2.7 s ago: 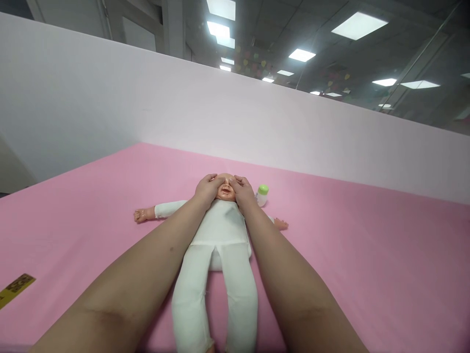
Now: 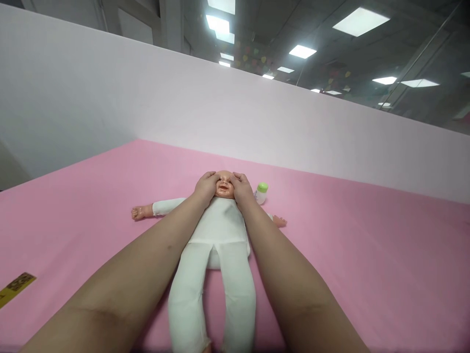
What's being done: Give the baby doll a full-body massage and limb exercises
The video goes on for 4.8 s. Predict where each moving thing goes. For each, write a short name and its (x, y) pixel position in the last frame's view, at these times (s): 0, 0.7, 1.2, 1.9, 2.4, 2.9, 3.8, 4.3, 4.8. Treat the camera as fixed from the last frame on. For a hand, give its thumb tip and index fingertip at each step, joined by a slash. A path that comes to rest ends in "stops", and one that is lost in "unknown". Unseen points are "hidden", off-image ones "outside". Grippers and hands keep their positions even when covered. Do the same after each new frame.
left hand: (221, 175)/(220, 172) (226, 190)/(225, 177) (221, 183)/(219, 178) (224, 186)/(219, 179) (221, 183)/(219, 178) (224, 186)/(219, 179) unknown
right hand: (231, 175)/(233, 173) (223, 191)/(236, 171) (227, 185)/(233, 172) (223, 186)/(232, 172) (228, 182)/(232, 172) (223, 185)/(232, 173) (229, 178)/(231, 173) (226, 184)/(231, 173) (230, 180)/(231, 174)

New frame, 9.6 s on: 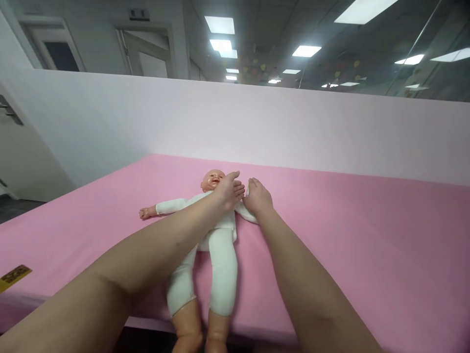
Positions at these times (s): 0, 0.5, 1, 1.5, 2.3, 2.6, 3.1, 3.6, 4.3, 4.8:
right hand: (246, 195)/(251, 179) (228, 194)/(226, 178) (175, 248)/(186, 207) (174, 245)/(186, 199) (169, 250)/(183, 201) (176, 242)/(191, 199) (167, 261)/(179, 205) (181, 240)/(193, 199) (175, 242)/(189, 199) (162, 260)/(170, 212)

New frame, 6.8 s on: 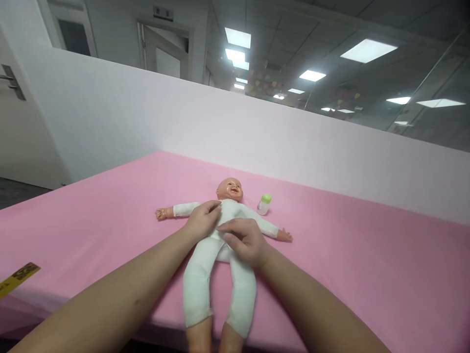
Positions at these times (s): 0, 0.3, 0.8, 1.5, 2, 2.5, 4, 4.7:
left hand: (224, 207)/(225, 204) (226, 215)/(226, 206) (224, 215)/(227, 207) (225, 264)/(245, 259) (232, 223)/(237, 210) (223, 209)/(227, 201) (247, 307)/(269, 285) (227, 212)/(226, 201)
right hand: (224, 237)/(217, 232) (232, 278)/(220, 259) (230, 231)/(227, 213) (243, 214)/(240, 205) (242, 216)/(239, 208) (240, 234)/(229, 224) (240, 220)/(241, 207) (241, 225)/(242, 210)

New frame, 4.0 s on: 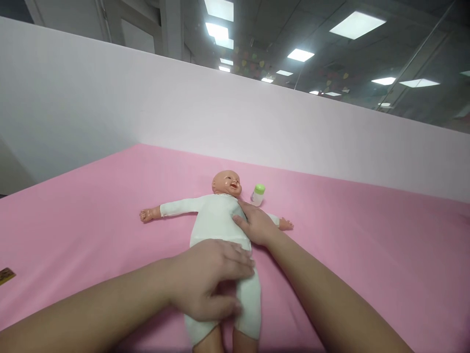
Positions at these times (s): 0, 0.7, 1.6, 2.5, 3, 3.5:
left hand: (246, 318)/(269, 287) (219, 208)/(217, 195) (216, 205)/(215, 196) (218, 255)/(232, 262) (231, 234)/(243, 226) unknown
right hand: (234, 215)/(234, 201) (235, 220)/(236, 203) (220, 238)/(211, 222) (238, 211)/(236, 205) (238, 211)/(235, 208) (232, 236)/(226, 218)

